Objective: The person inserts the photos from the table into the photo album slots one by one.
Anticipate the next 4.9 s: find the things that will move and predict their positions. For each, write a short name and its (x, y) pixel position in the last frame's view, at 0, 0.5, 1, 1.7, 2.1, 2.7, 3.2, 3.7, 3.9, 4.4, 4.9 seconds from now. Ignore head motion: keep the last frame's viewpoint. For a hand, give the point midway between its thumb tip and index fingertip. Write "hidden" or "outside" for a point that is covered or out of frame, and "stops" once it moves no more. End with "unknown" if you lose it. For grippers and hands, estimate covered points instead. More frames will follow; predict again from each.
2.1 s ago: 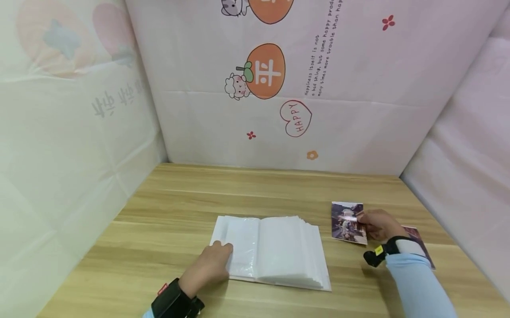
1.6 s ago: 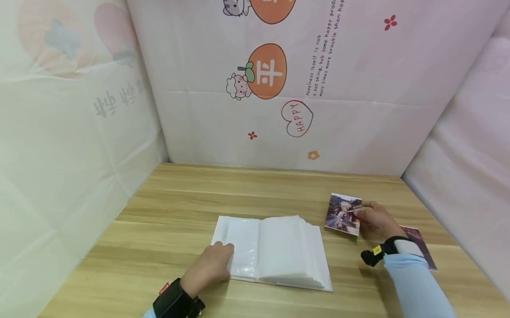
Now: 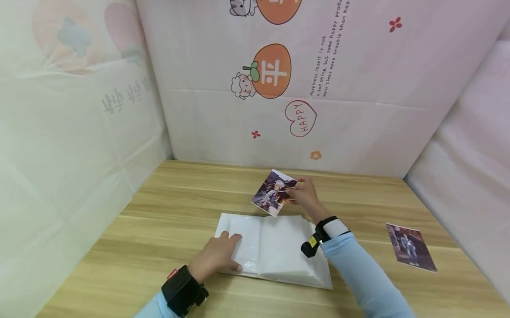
photo of white-haired character: (274, 193) (266, 190) (261, 193) (257, 197) (254, 198) (249, 201) (249, 203) (245, 213) (244, 216) (243, 219) (242, 226)
right hand: (296, 186) (287, 185) (280, 190) (275, 191) (272, 189) (265, 190) (265, 193) (260, 201) (259, 202) (258, 205) (257, 210)

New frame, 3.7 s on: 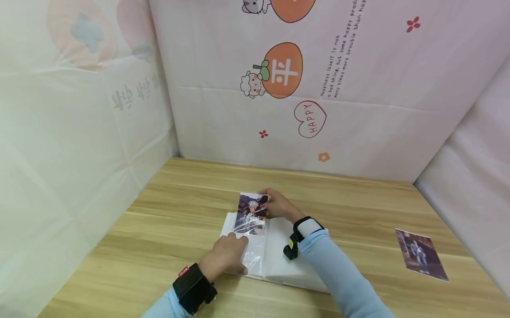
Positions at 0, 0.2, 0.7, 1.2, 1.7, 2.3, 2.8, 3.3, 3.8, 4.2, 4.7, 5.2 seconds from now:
photo of white-haired character: (252, 214) (251, 216) (250, 220) (248, 227) (247, 233) (246, 241) stops
left hand: (250, 260) (251, 259) (251, 259) (252, 259) (252, 258) (253, 258) (253, 258) (253, 258) (254, 258) (255, 257) (281, 268) (292, 281)
right hand: (267, 202) (266, 203) (265, 206) (264, 211) (263, 216) (262, 222) (263, 215) (295, 231) (312, 249) (313, 251) (318, 252) (319, 252)

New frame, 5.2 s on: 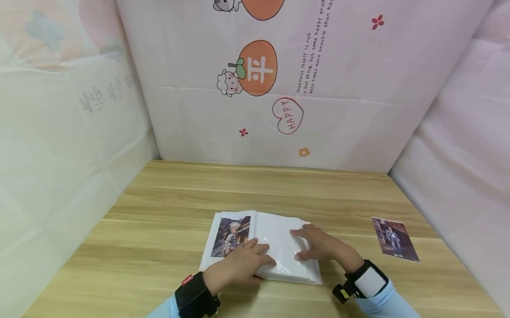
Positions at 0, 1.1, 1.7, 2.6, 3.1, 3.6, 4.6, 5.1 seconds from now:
photo of figure in blue: (394, 238) (394, 238) (389, 235) (387, 225) (361, 204) (329, 195) (292, 190) (286, 191)
left hand: (273, 275) (270, 272) (272, 272) (274, 271) (276, 268) stops

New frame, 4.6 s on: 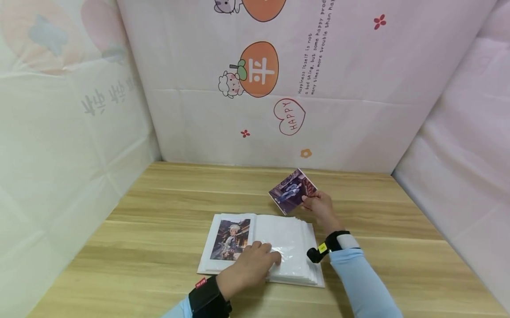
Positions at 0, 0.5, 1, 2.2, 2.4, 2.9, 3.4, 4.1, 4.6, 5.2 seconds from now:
photo of figure in blue: (292, 191) (286, 192) (285, 194) (283, 194) (284, 193) (283, 194) (281, 194) (280, 194) (279, 198) (282, 201)
right hand: (310, 197) (302, 197) (302, 199) (300, 198) (301, 197) (300, 198) (297, 198) (296, 198) (298, 200) (303, 190)

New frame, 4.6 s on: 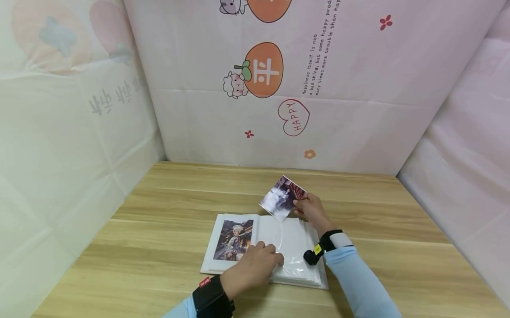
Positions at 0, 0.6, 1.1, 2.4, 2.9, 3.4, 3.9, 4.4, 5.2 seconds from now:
photo of figure in blue: (282, 199) (286, 202) (285, 204) (283, 224) (282, 228) (281, 236) (279, 243) stops
right hand: (302, 201) (306, 191) (305, 192) (298, 208) (293, 209) (290, 216) (290, 221) (291, 219) (311, 233)

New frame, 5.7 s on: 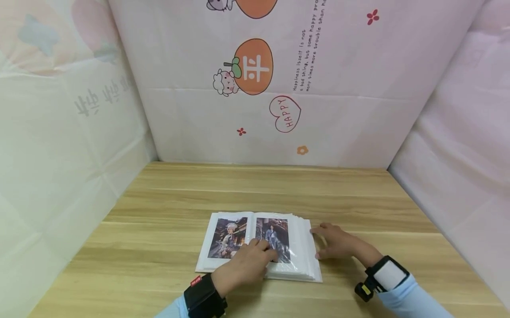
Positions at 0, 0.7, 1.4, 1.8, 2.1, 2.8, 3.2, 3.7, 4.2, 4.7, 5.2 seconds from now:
white photo album: (261, 246) (261, 246) (261, 246) (261, 246) (261, 246) (261, 246) (259, 244) (260, 244) (260, 242) (272, 241) (276, 241)
photo of white-haired character: (228, 238) (228, 238) (228, 238) (228, 238) (228, 238) (228, 238) (228, 236) (229, 235) (231, 229) (249, 220) hidden
left hand: (276, 266) (261, 252) (232, 219) (229, 215) (228, 215) (230, 221) (227, 208) (222, 221) (224, 212) (249, 210) (264, 218)

